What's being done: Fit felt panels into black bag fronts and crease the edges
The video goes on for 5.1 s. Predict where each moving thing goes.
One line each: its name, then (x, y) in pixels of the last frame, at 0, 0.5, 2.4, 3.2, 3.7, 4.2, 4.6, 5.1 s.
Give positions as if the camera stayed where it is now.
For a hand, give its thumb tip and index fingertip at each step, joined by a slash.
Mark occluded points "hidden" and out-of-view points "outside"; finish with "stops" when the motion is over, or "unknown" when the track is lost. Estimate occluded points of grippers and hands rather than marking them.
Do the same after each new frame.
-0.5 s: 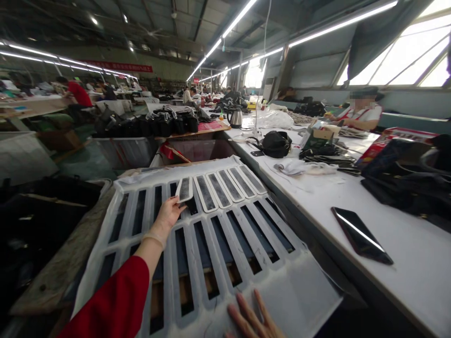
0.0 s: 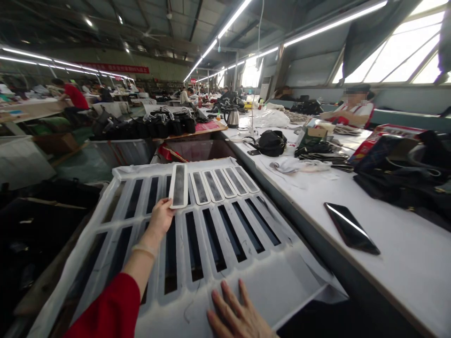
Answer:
grey felt panel with white border: (179, 185) (171, 147) hidden hidden hidden hidden hidden hidden
left hand: (172, 193)/(173, 193) (158, 170)/(155, 172) unknown
right hand: (218, 336)/(207, 313) outside/(191, 309) unknown

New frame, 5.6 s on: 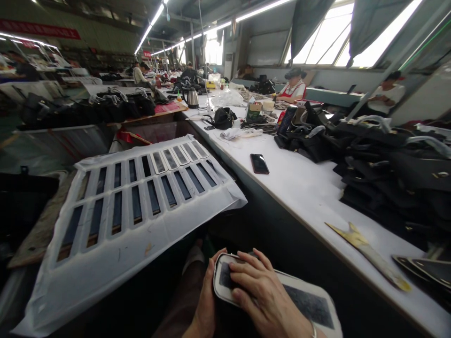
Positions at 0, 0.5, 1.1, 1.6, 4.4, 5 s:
black bag with beige-rimmed base: (261, 305) (268, 304) (271, 308) hidden (273, 274) (272, 280)
grey felt panel with white border: (276, 297) (273, 294) (276, 296) (276, 295) (288, 289) (285, 288)
right hand: (233, 292)/(225, 287) (229, 280)/(218, 274) (231, 285)/(217, 273) (228, 287)/(218, 277) (306, 280)/(291, 279) (311, 283)/(297, 284)

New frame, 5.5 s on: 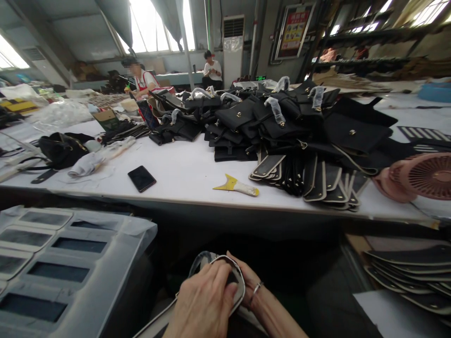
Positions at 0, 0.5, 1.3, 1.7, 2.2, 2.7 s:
black bag with beige-rimmed base: hidden hidden (202, 328) (198, 320) stops
grey felt panel with white border: (194, 308) (186, 318) (189, 316) (191, 314) (188, 315) (189, 311)
left hand: (230, 286)/(234, 279) (215, 279)/(228, 269) (218, 258)/(222, 263) (218, 261)/(227, 268) (217, 261)/(232, 266) (218, 261)/(231, 265)

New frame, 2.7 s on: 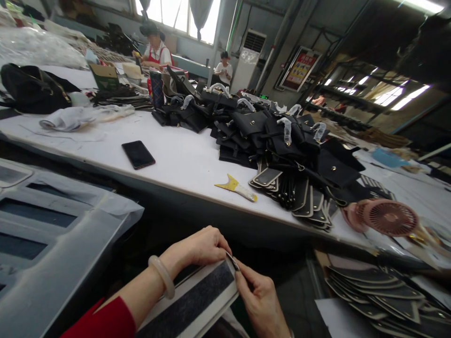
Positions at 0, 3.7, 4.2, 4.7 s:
black bag with beige-rimmed base: (194, 310) outside (173, 334) (179, 332)
grey felt panel with white border: (187, 302) (173, 334) stops
right hand: (234, 271)/(226, 256) outside outside outside

